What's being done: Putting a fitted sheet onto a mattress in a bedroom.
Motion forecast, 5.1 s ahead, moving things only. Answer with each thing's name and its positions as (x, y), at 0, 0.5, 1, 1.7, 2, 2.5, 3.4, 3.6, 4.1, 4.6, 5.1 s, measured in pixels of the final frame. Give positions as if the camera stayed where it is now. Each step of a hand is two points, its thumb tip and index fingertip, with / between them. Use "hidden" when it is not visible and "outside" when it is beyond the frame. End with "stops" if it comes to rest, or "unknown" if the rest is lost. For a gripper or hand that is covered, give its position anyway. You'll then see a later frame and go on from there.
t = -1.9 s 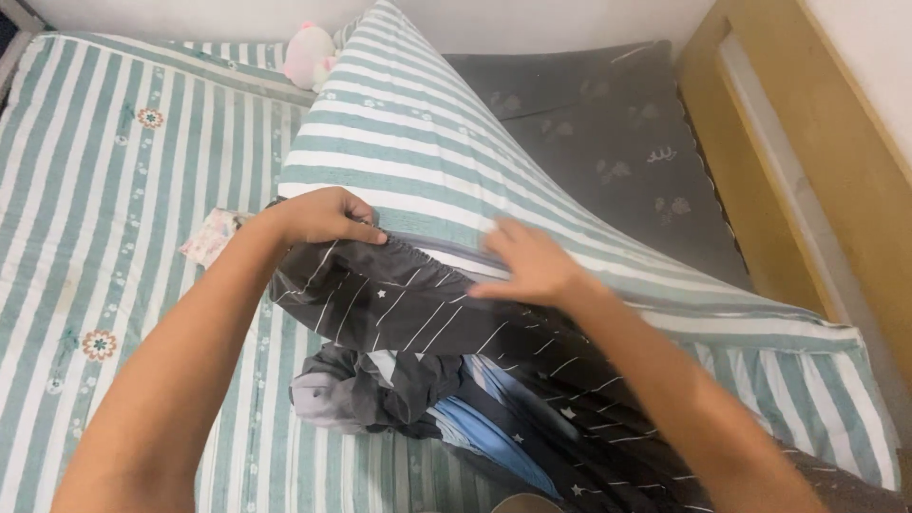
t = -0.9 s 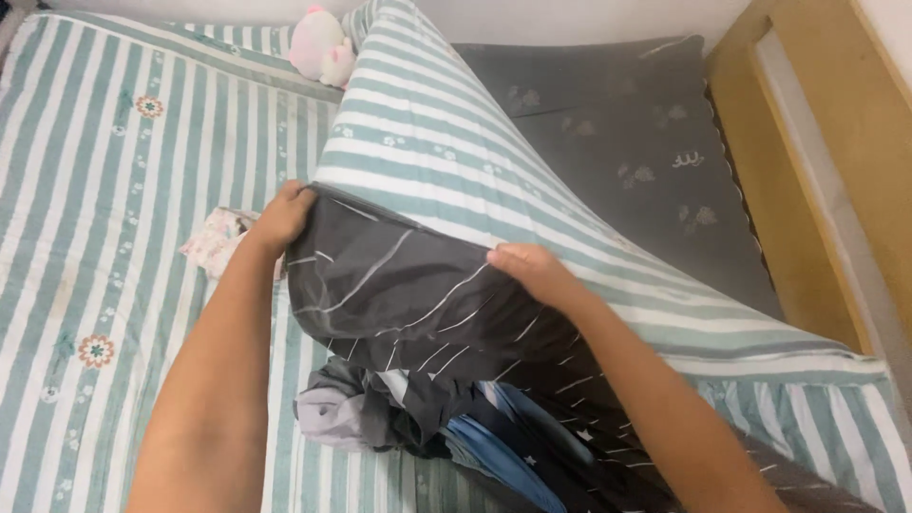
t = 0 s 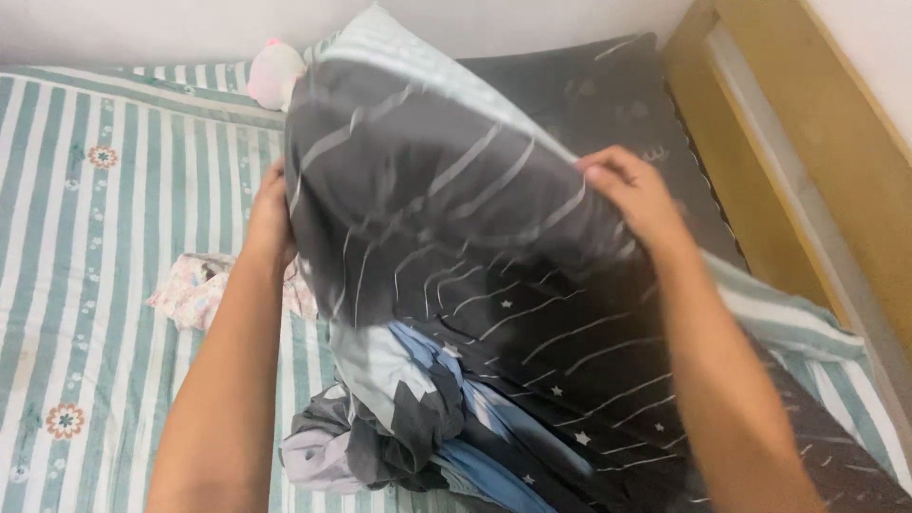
dark star-patterned fitted sheet: (499, 299) (548, 277) (530, 276) (543, 286) (546, 303) (536, 298) (562, 354) (548, 347) (546, 310) (560, 303) (530, 312)
green and white striped mattress: (200, 249) (260, 220) (272, 211) (279, 222) (295, 228) (288, 229) (317, 262) (307, 266) (315, 250) (354, 226) (366, 224)
left hand: (293, 173)/(303, 151) (414, 205)/(417, 191) (507, 236)/(513, 223) (568, 227)/(591, 202) (572, 150)/(591, 135) (541, 106)/(542, 101) (621, 268)/(614, 268) (631, 270)/(616, 261) (655, 269)/(667, 251) (645, 310)/(674, 282) (662, 330)/(665, 310)
right hand: (591, 173)/(581, 168) (738, 223)/(731, 231) (679, 264)/(684, 263) (657, 254)/(655, 245) (646, 280)/(641, 284) (635, 317)/(627, 312) (710, 373)/(710, 312) (740, 385)/(747, 331) (721, 352)/(723, 338) (735, 353)/(707, 360) (652, 355)/(641, 355)

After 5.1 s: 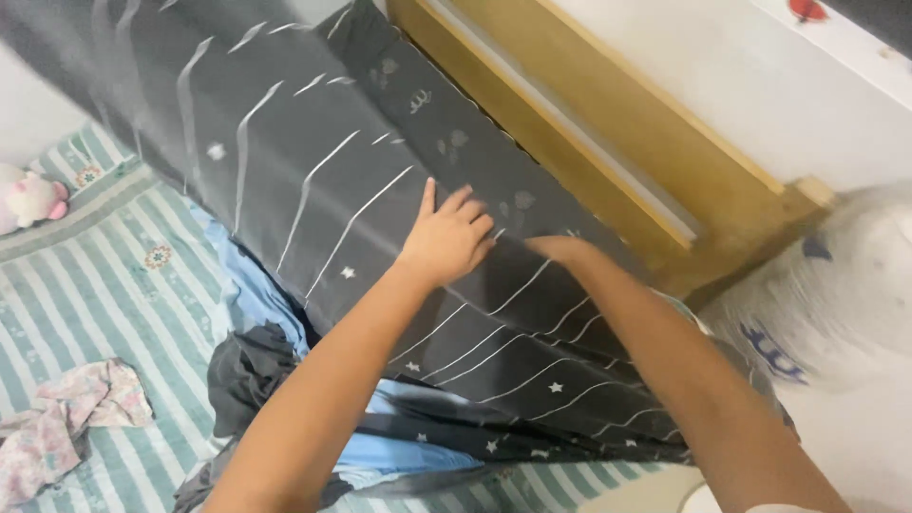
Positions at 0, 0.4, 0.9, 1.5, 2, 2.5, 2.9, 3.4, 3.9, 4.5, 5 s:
dark star-patterned fitted sheet: (385, 285) (380, 281) (394, 275) (402, 280) (396, 286) (418, 273) (422, 280) (451, 289) (464, 302) (465, 334) (453, 346)
green and white striped mattress: (121, 306) (146, 311) (161, 307) (181, 291) (171, 296) (186, 298) (194, 324) (207, 393) (220, 445) (187, 509) outside
left hand: (490, 246)/(486, 226) (518, 281)/(501, 271) (531, 273)/(508, 255) (515, 251)/(507, 242) (594, 331)/(574, 319) (573, 378)/(566, 361) (556, 413)/(554, 399) (510, 469)/(511, 439) (507, 493)/(503, 484) outside outside
right hand: (519, 260)/(513, 263) (496, 249)/(499, 260) (509, 248)/(509, 242) (600, 326)/(600, 288) (579, 339)/(562, 344) (632, 332)/(619, 328) (717, 406)/(696, 401) (757, 424)/(730, 418) (744, 462)/(702, 463) (644, 484)/(621, 492) (655, 426)/(635, 419)

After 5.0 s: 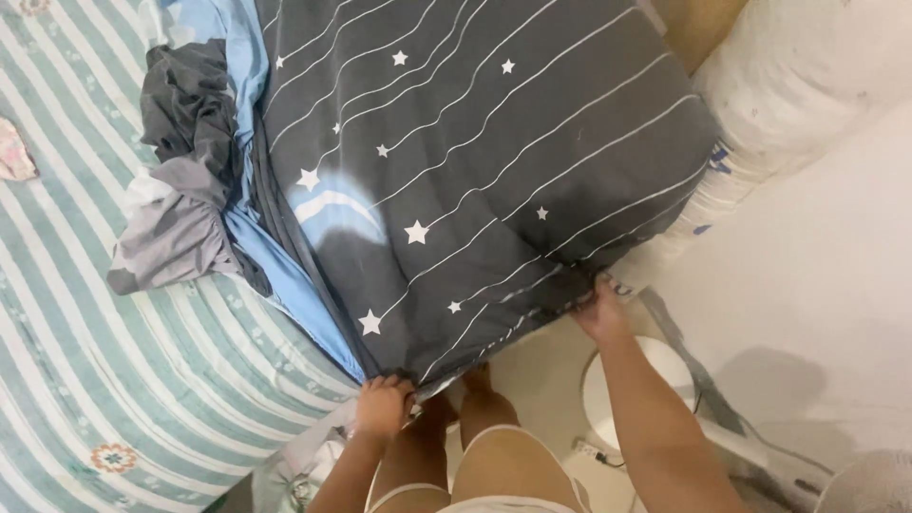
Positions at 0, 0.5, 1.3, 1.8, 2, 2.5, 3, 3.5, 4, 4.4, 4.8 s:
dark star-patterned fitted sheet: (413, 185) (412, 196) (339, 155) (339, 155) (289, 154) (257, 129) (168, 157) (82, 185) outside outside outside
green and white striped mattress: (128, 328) (73, 362) outside stops
left hand: (412, 396)/(410, 390) (352, 462)/(345, 451) outside outside outside outside outside (49, 477)/(71, 469) outside outside (11, 481)/(24, 471)
right hand: (601, 273)/(584, 269) (506, 323)/(503, 319) (300, 370)/(316, 376) (163, 351)/(172, 346) (180, 300)/(188, 282) (188, 259)/(211, 235) (56, 293)/(57, 299) (117, 393)/(127, 402) outside outside/(16, 356) (83, 376)/(79, 354)

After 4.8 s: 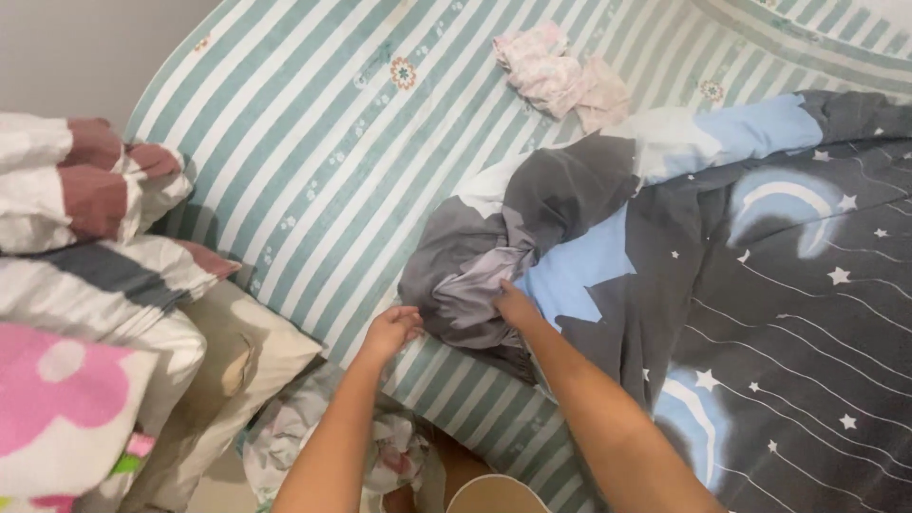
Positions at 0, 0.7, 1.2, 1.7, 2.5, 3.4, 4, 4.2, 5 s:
dark star-patterned fitted sheet: (698, 278) (661, 212) stops
left hand: (416, 316)/(418, 310) (284, 462)/(294, 450) outside outside outside outside outside outside/(4, 109) (169, 0)/(183, 18)
right hand: (491, 298)/(499, 276) (389, 383)/(387, 364) (321, 493)/(326, 480) outside outside outside (44, 175)/(66, 183) outside/(8, 121) outside

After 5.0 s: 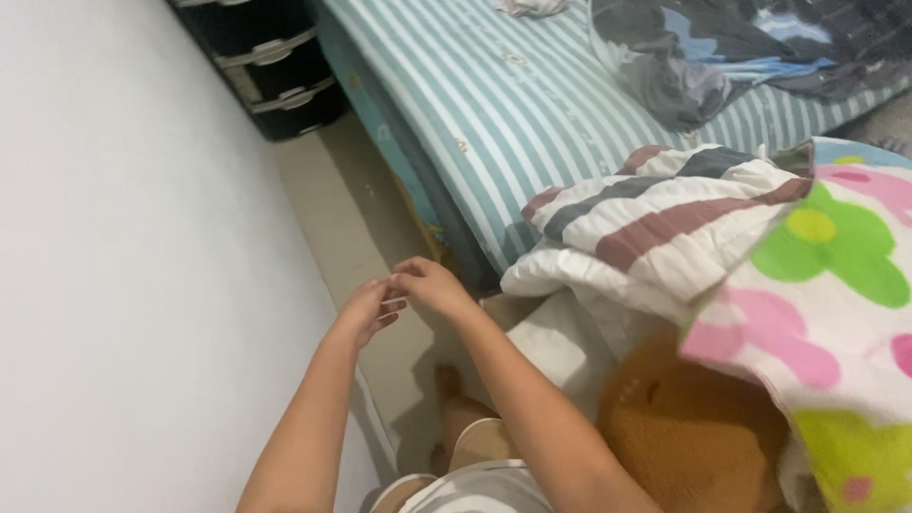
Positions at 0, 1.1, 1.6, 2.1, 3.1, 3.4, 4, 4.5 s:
green and white striped mattress: (549, 100) (549, 100) outside outside outside outside outside outside
left hand: (388, 280)/(399, 282) (461, 192)/(460, 189) (468, 190)/(493, 170) (483, 196)/(527, 170) (575, 110)/(597, 82) (535, 114)/(583, 86) (537, 92)/(538, 76) (522, 114)/(532, 108)
right hand: (396, 279)/(399, 269) (515, 246)/(523, 264) (548, 274)/(548, 292) (532, 285)/(534, 292) (562, 167)/(578, 169) (580, 118)/(594, 120) (584, 63)/(587, 57) (664, 153)/(654, 148)

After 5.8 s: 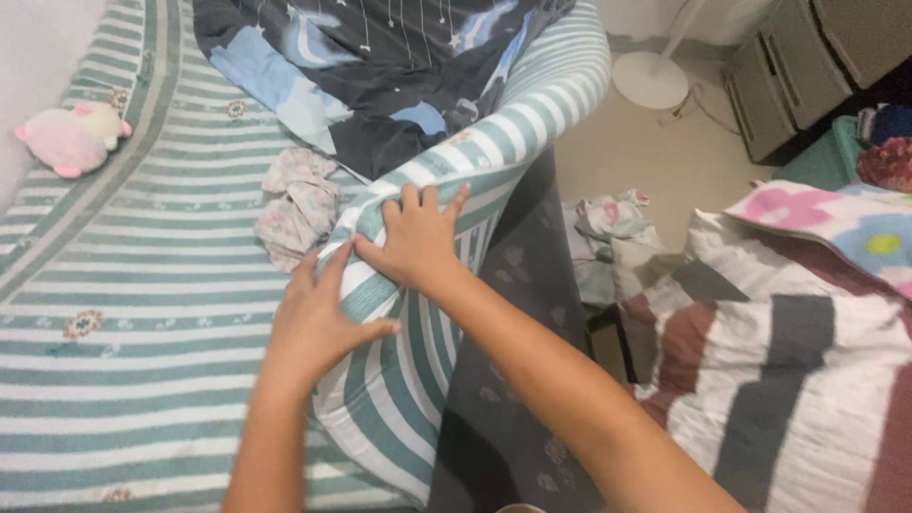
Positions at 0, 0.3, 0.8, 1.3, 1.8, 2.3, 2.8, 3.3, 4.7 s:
dark star-patterned fitted sheet: (378, 71) (378, 71) (379, 81) (408, 83) (408, 84) (415, 95) (410, 80) (367, 51) (405, 114)
green and white striped mattress: (249, 292) (245, 261) (257, 239) (303, 207) (314, 200) (336, 197) (340, 196) (238, 213) (225, 251)
left hand: (397, 334)/(341, 238) (379, 291)/(341, 221) (395, 266)/(382, 200) (429, 246)/(414, 195) (431, 241)/(416, 194) (424, 240)/(407, 204) (425, 246)/(410, 210) (428, 253)/(416, 223) (355, 304)/(381, 294)
right hand: (361, 242)/(397, 212) (383, 197)/(411, 201) (480, 185)/(470, 184) (522, 198)/(515, 191) (491, 177)/(493, 167) (493, 156)/(488, 131) (463, 145)/(475, 135) (414, 197)/(410, 179) (488, 297)/(505, 279)

